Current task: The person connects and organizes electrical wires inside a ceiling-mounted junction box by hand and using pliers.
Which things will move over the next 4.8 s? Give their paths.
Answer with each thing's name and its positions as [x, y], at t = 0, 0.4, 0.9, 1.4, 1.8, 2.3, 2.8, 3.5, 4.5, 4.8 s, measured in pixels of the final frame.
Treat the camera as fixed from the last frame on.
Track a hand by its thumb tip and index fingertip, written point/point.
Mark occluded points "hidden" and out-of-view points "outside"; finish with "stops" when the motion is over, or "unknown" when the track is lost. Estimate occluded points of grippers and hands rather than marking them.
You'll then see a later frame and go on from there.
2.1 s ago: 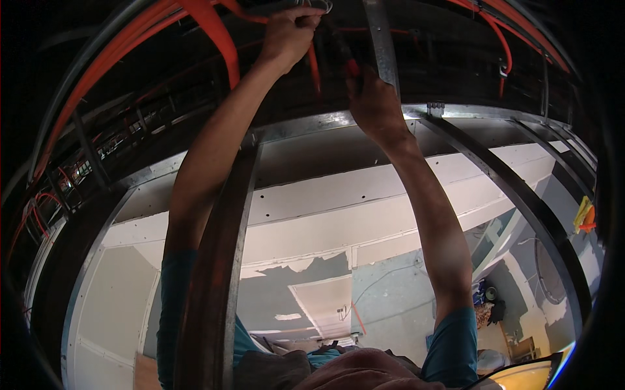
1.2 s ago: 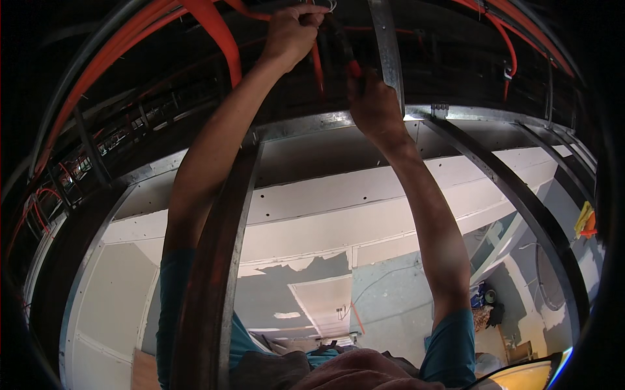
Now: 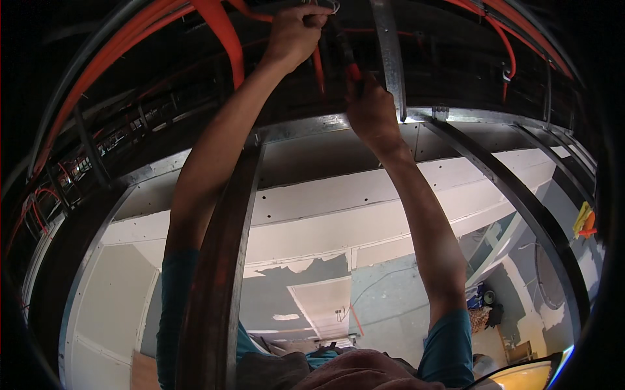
red and black pliers: [351, 66] [347, 69] [358, 70] [370, 58] [384, 68] [389, 75] [369, 68] [357, 66] [357, 68] [353, 68]
left hand: [323, 17]/[326, 13] [319, 19]/[325, 18] [339, 25]/[331, 8] [349, 30]/[308, 24] [359, 21]/[325, 25] [347, 38]/[323, 30] [347, 36]/[334, 14] [342, 32]/[330, 10] stops
right hand: [348, 79]/[355, 80] [341, 81]/[349, 79] [345, 80]/[348, 86] [368, 71]/[377, 73] [374, 79]/[383, 84] [384, 84]/[384, 90] [363, 84]/[365, 76] [353, 77]/[359, 76] [351, 79]/[360, 78] [347, 78]/[354, 77]

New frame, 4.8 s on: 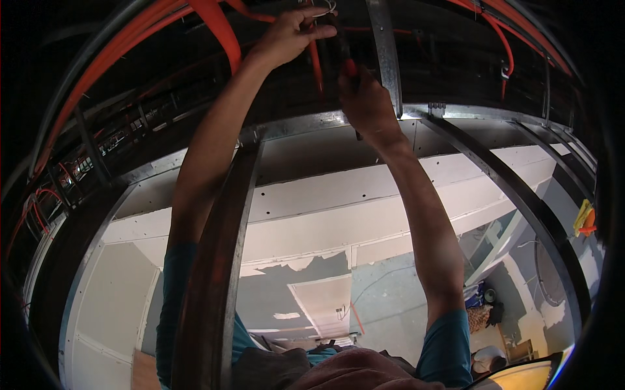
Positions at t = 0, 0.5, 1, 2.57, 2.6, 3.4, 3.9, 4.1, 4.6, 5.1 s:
red and black pliers: [349, 66] [350, 64] [336, 71] hidden hidden hidden hidden outside [382, 17] [376, 35]
white electrical wires: [325, 8] [323, 6] [323, 6] [318, 15] [317, 14] [318, 17] [316, 17] [317, 17] [312, 20] hidden
left hand: [335, 29]/[327, 12] [339, 33]/[336, 13] [327, 22]/[332, 14] [317, 17]/[314, 18] [314, 13]/[311, 22] [301, 14]/[303, 20] [298, 13]/[304, 19] [298, 13]/[303, 19] [306, 18]/[306, 21] [343, 34]/[309, 21]
right hand: [343, 76]/[351, 75] [344, 76]/[355, 73] [321, 77]/[323, 85] [406, 3]/outside outside outside outside outside [384, 30]/[395, 25] [373, 55]/[390, 60]

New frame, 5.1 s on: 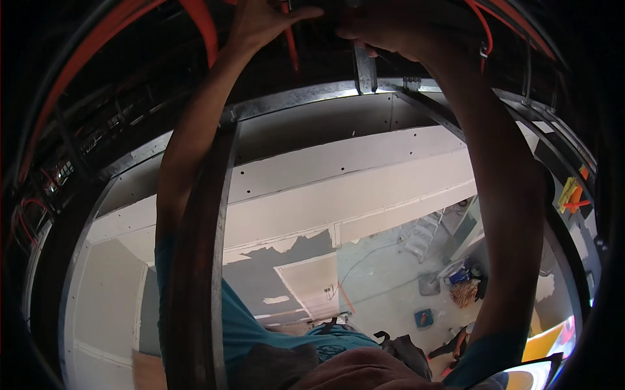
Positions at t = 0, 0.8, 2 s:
red and black pliers: [352, 14] hidden [404, 111]
left hand: [318, 14]/[284, 2] [318, 13]/outside [306, 6]/outside
right hand: [348, 33]/[365, 38] [340, 33]/[345, 38] [399, 121]/[385, 127]

